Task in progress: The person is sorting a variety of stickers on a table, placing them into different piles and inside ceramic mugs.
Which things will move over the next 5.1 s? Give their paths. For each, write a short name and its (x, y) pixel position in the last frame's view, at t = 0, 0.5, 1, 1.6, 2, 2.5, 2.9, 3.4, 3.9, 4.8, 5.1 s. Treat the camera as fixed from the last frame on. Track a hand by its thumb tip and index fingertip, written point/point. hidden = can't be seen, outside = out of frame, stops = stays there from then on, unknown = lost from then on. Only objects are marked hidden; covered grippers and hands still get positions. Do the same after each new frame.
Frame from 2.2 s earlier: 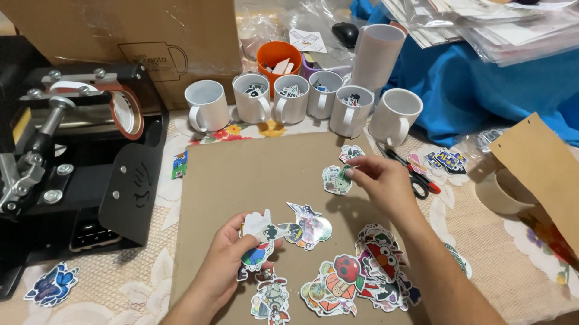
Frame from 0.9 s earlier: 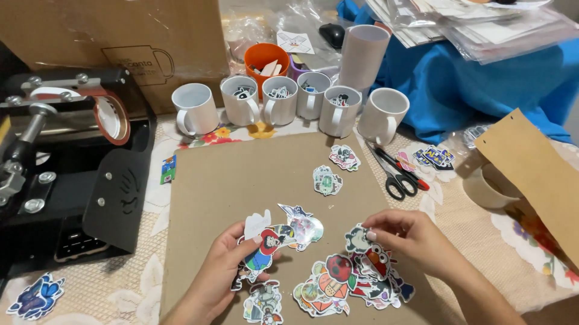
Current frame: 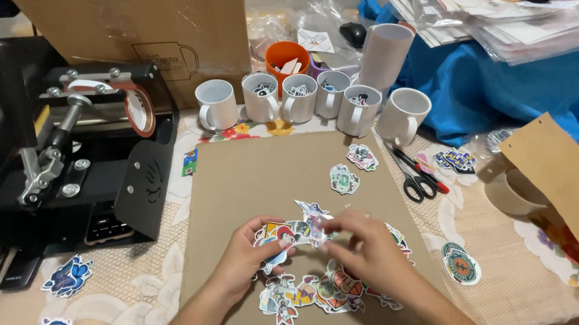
handful of assorted stickers: (271, 247) (263, 239) (274, 247) (284, 262) (303, 258) (351, 278) (355, 285) (353, 287) (350, 277) (348, 275) (343, 273)
white and yellow sticker: (303, 292) (300, 288) (370, 266) hidden hidden hidden hidden hidden hidden hidden hidden
red cartoon character sticker: (285, 236) (276, 227) (288, 236) (321, 256) (371, 266) (378, 272) (385, 284) (379, 287) (394, 274) hidden hidden
yellow warning sign sticker: (271, 229) (262, 223) (274, 230) (311, 249) (359, 261) (364, 272) (372, 280) (369, 283) (368, 269) hidden hidden
round Earth sticker: hidden hidden hidden (288, 264) (303, 259) hidden hidden hidden hidden (345, 258) (352, 245)
left hand: (287, 241)/(284, 223) (278, 231)/(275, 216) (290, 242)/(286, 220) (301, 254)/(303, 238) (311, 242)/(316, 232) (374, 257)/(368, 263) (381, 266)/(379, 278) (376, 269)/(372, 279) (369, 254)/(363, 272) (357, 283)/(361, 243) (351, 279)/(352, 242)
right hand: (323, 245)/(315, 231) (300, 304)/(302, 274) (388, 265)/(389, 270) (338, 262)/(337, 261) (390, 269)/(382, 264) (395, 271)/(387, 268) (401, 276)/(395, 280) (399, 278)/(393, 285) (410, 268)/(400, 268) (351, 266)/(353, 247) (353, 246)/(349, 251)

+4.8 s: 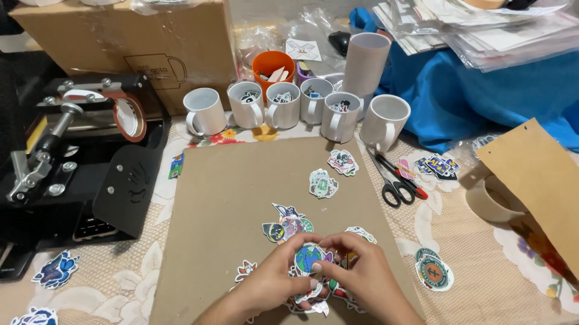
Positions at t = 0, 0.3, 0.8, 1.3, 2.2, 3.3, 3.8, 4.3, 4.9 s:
handful of assorted stickers: (309, 274) (307, 273) (310, 270) (309, 276) (305, 272) (289, 257) (283, 251) (278, 254) (297, 264)
round Earth sticker: (309, 258) (318, 246) (350, 262) hidden hidden hidden hidden hidden hidden
round olive-yellow sticker: hidden hidden hidden (315, 266) (336, 256) (343, 264) stops
small grey-brown sticker: hidden hidden hidden hidden hidden (325, 210) (318, 180) hidden hidden
grey-green patterned sticker: hidden hidden hidden hidden hidden (298, 241) (298, 238) (320, 181) (324, 183)
red and white sticker: hidden hidden hidden hidden hidden hidden (280, 237) (290, 233) (334, 241)
left hand: (317, 282)/(325, 244) (313, 279)/(319, 243) (323, 272)/(328, 266) (320, 272)/(327, 263) (325, 269)/(325, 265) (298, 243)/(305, 238) (296, 237)/(298, 235) (282, 225)/(297, 232) (301, 265)/(307, 231)
right hand: (315, 267)/(320, 249) (318, 247)/(315, 252) (336, 266)/(339, 248) (325, 254)/(330, 262) (339, 259)/(340, 254) (335, 216)/(328, 210) (293, 219)/(296, 219) (317, 175)/(331, 165) (340, 230)/(335, 233)

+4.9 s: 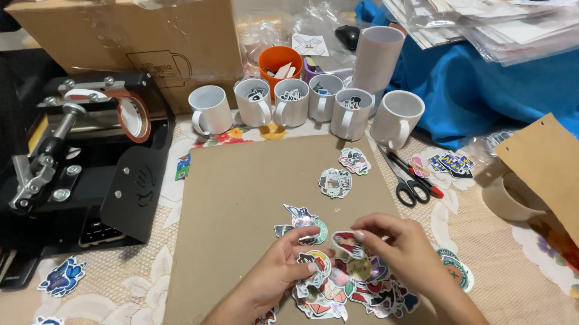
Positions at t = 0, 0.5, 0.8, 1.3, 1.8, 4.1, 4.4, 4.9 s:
handful of assorted stickers: (312, 268) (315, 272) (315, 262) (304, 236) (253, 206) hidden hidden hidden
red and white sticker: (348, 243) hidden hidden hidden (378, 252) hidden hidden hidden
brown and black lettered sticker: hidden (325, 263) (349, 260) (355, 274) (436, 264) (377, 268) hidden hidden
left hand: (317, 269)/(321, 233) (320, 254)/(320, 253) (313, 259)/(324, 237) (299, 236)/(301, 218) (247, 207)/(243, 199) (281, 232)/(284, 221) (290, 248)/(281, 231) (295, 238)/(287, 206)
right hand: (356, 233)/(350, 235) (327, 266)/(331, 266) (361, 259)/(355, 252) (376, 274)/(367, 260) (446, 264)/(438, 248) unknown

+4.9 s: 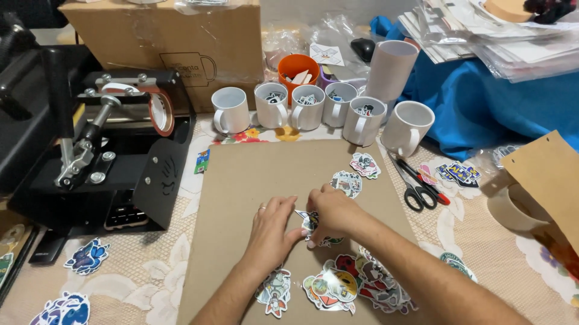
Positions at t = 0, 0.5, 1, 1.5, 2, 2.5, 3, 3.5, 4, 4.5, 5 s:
sticker pile with dark round emblem: (311, 226) (309, 224) (304, 223) (238, 225) (132, 251) (142, 252) stops
sticker pile with grey and red character: (275, 291) (275, 291) (275, 291) (275, 291) (275, 291) (275, 291) (275, 289) (273, 292) (265, 290) (267, 280) (251, 291)
sticker pile with ladybug and smiley: (332, 285) (332, 285) (332, 285) (332, 285) (332, 285) (332, 285) (332, 285) (332, 285) (332, 285) (326, 287) (322, 279)
left hand: (304, 232)/(297, 202) (311, 240)/(302, 200) (310, 241)/(300, 198) (231, 239)/(230, 212) (119, 258)/(120, 243) (231, 303)/(227, 263) (276, 310)/(279, 260) (265, 299)/(274, 279) (263, 294)/(271, 283) (270, 282)/(266, 270) (240, 289)/(242, 280)
right hand: (312, 247)/(314, 208) (317, 243)/(316, 212) (310, 235)/(311, 214) (237, 227)/(237, 223) (137, 261)/(144, 249) (302, 270)/(295, 249) (291, 314)/(289, 310) (280, 324)/(280, 318) (361, 285)/(356, 268) (325, 306)/(323, 273) (260, 284)/(258, 279)

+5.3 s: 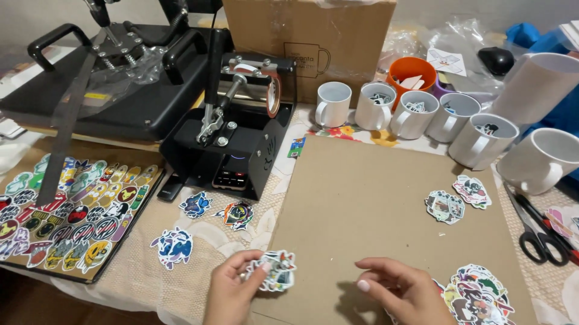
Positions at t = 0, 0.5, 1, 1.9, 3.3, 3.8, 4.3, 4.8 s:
sticker pile with grey and red character: (271, 271) (227, 261) (231, 262) (231, 262) (231, 262) (231, 262) hidden hidden
sticker pile with ladybug and smiley: (431, 302) (431, 302) (437, 307) (422, 294) (326, 275) (375, 296) outside outside
left hand: (269, 271)/(269, 258) (220, 258)/(213, 248) (395, 302)/(379, 273) (406, 289)/(404, 281) (323, 279)/(320, 262) (362, 299)/(359, 279) (396, 293)/(395, 285) outside/(424, 292)
right hand: (362, 286)/(356, 268) (508, 290)/(504, 274) outside outside (354, 292)/(351, 285) (380, 308)/(377, 288) outside outside

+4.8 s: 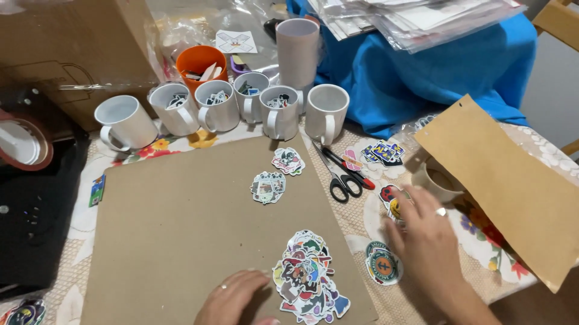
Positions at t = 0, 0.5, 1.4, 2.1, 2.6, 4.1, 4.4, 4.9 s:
large pile of mixed stickers: (309, 276) (316, 281) (298, 271) (263, 247) (248, 248) (457, 255) (452, 233) (456, 244)
purple character sticker: hidden hidden (310, 299) (310, 299) (311, 290) (455, 253) (452, 237) (452, 241)
left hand: (277, 315)/(267, 276) (309, 313)/(310, 231) (306, 305)/(287, 232) (246, 235)/(262, 225) (231, 228)/(249, 225) (251, 241)/(262, 217) (259, 241)/(265, 222) (278, 192)/(263, 170)
right hand: (383, 226)/(391, 195) (325, 315)/(339, 261) (291, 283)/(294, 260) (249, 249)/(252, 227) (319, 306)/(312, 268) (451, 249)/(462, 232) (453, 236)/(476, 216) (292, 166)/(300, 148)

